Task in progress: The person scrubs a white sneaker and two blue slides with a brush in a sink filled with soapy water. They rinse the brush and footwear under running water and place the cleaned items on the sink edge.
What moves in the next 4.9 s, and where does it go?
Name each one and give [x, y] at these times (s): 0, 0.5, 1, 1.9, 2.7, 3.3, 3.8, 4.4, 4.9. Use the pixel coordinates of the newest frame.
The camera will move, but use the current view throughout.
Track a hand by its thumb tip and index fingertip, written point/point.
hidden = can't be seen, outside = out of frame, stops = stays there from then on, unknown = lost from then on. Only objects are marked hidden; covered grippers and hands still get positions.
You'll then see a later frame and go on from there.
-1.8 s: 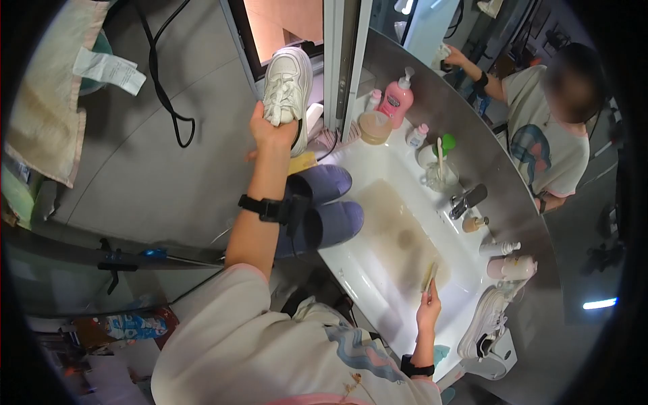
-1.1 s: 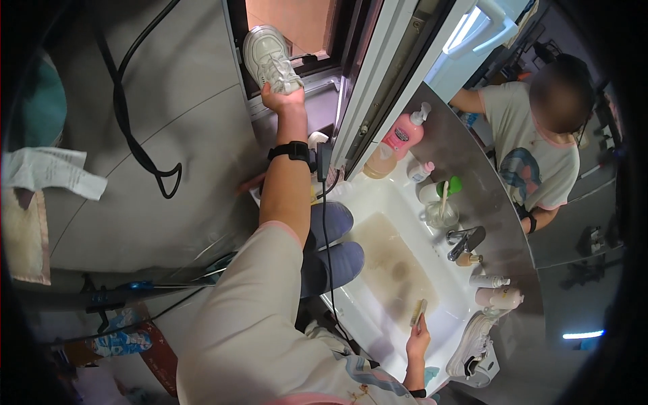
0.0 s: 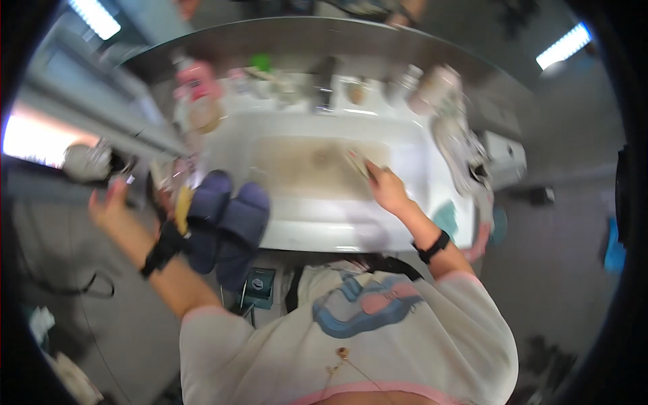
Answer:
white sneaker: [459, 154] [456, 158] [458, 165] [300, 185] [317, 211] [313, 219] [310, 218] [312, 217] [310, 222]
cream scrubbing brush: [359, 165] [495, 162] [488, 145] [343, 179] [329, 177] [353, 193] [344, 207] [326, 170] [361, 179]
left hand: [107, 184]/[109, 182] [324, 187]/[329, 172] [453, 227]/[454, 220] [286, 201]/[293, 195] [306, 211]/[309, 205] [299, 218]/[302, 214] [295, 216]/[302, 210] [301, 224]/[305, 219] [339, 230]/[335, 226]
right hand: [375, 181]/[372, 162] [481, 177]/[491, 172] [477, 164]/[476, 158] [349, 202]/[357, 183] [361, 189]/[346, 172] [373, 206]/[362, 194] [358, 217]/[352, 200] [342, 182]/[336, 171] [372, 186]/[367, 175]

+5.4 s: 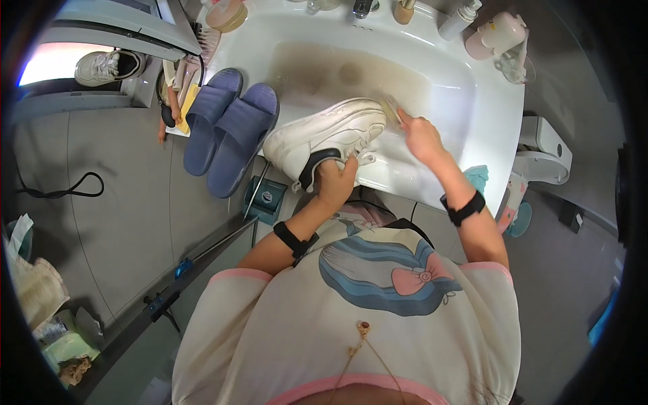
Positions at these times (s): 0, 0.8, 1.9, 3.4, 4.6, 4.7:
white sneaker: [324, 140] [319, 141] [327, 131] [328, 124] [321, 135] [324, 132]
cream scrubbing brush: [392, 112] [350, 111] [402, 109] [350, 100] [346, 109] [330, 132]
left hand: [352, 158]/[349, 153] [349, 158]/[345, 150] [342, 154]/[334, 155] [301, 118]/[315, 120] [303, 127]/[320, 127] [303, 127]/[321, 128]
right hand: [407, 127]/[399, 109] [376, 137]/[357, 113] [429, 120]/[405, 104] [369, 116]/[362, 97] [364, 136]/[358, 110] [358, 154]/[349, 123]

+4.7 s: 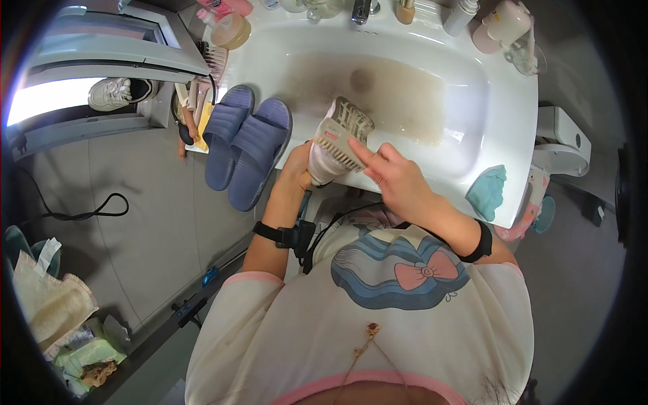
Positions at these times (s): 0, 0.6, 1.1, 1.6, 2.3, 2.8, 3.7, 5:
white sneaker: [339, 142] [336, 136] [325, 136] [322, 136] [324, 136] [320, 139] [324, 144] [322, 144]
cream scrubbing brush: [341, 145] [373, 110] [351, 117] [343, 111] [381, 112] [361, 119] [358, 116] [343, 117]
left hand: [318, 138]/[336, 137] [318, 142]/[325, 136] [290, 135]/[305, 130] [295, 135]/[308, 126] [290, 141]/[304, 130] [287, 145]/[300, 132] [288, 154]/[301, 144] [290, 151]/[302, 142]
right hand: [371, 165]/[359, 135] [387, 121]/[382, 103] [374, 138]/[363, 112] [362, 132]/[350, 108] [392, 122]/[385, 107] [367, 133]/[357, 113] [375, 125]/[367, 111] [366, 142]/[347, 116]

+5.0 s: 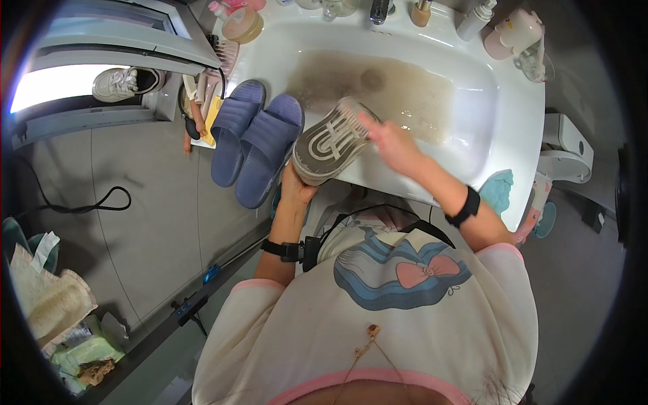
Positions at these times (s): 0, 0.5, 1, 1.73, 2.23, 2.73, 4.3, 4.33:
white sneaker: [331, 143] [335, 141] [336, 143] [342, 133] [332, 132] [336, 148] [333, 152] [330, 153]
cream scrubbing brush: [354, 115] [407, 89] [331, 131] [389, 130] [395, 121] [388, 105] [366, 106] [356, 113]
left hand: [299, 149]/[312, 140] [299, 149]/[313, 141] [308, 139]/[323, 130] [317, 137]/[331, 128] [318, 138]/[328, 124] [295, 160]/[309, 150] stops
right hand: [377, 142]/[359, 115] [414, 112]/[408, 95] [366, 152]/[344, 127] [417, 157]/[393, 130] [416, 142]/[401, 117] [397, 121]/[393, 107] [389, 122]/[380, 104] [383, 129]/[372, 109]

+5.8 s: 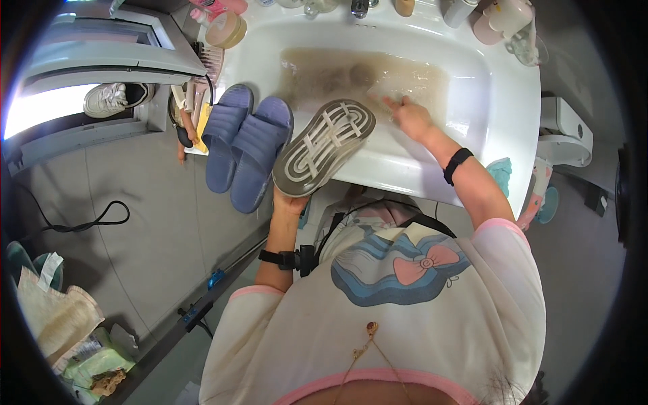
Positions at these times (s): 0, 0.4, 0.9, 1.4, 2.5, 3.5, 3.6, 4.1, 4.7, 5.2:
white sneaker: [323, 147] [320, 147] [323, 145] [321, 148] [324, 146] [314, 144] [316, 142] [311, 143] [316, 133] [314, 134]
cream scrubbing brush: [383, 101] [327, 136] [396, 99] [333, 120] [328, 129] [343, 115] [367, 112] [322, 116] [365, 91] [344, 90]
left hand: [287, 160]/[300, 150] [286, 158]/[301, 148] [285, 159]/[300, 150] [288, 160]/[301, 149] [288, 159]/[302, 148] [290, 151]/[302, 138] [290, 151]/[302, 138] stops
right hand: [401, 112]/[393, 95] [363, 152]/[342, 130] [401, 108]/[396, 98] [362, 140]/[347, 122] [356, 148]/[341, 129] [367, 140]/[354, 119] [384, 128]/[373, 110] [350, 141]/[341, 113] [376, 113]/[370, 91] [360, 120]/[353, 96]

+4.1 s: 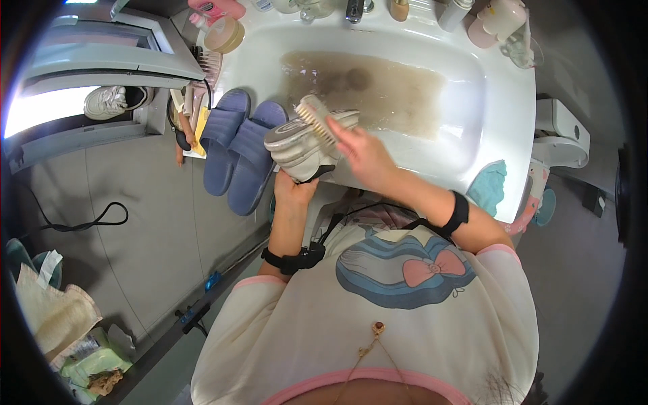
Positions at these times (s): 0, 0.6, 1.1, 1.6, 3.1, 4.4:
white sneaker: [307, 147] [312, 137] [310, 138] [330, 144] [334, 152] [322, 149]
cream scrubbing brush: [318, 120] [361, 95] [340, 94] [330, 109] [379, 101] [358, 114]
left hand: [287, 153]/[299, 138] [287, 153]/[293, 138] [291, 152]/[297, 138] [304, 133]/[323, 123] [328, 160]/[326, 146] [282, 161]/[302, 151]
right hand: [345, 144]/[336, 117] [371, 117]/[365, 96] [356, 124]/[349, 100] [367, 124]/[349, 98] [394, 119]/[386, 103] [372, 123]/[364, 110]

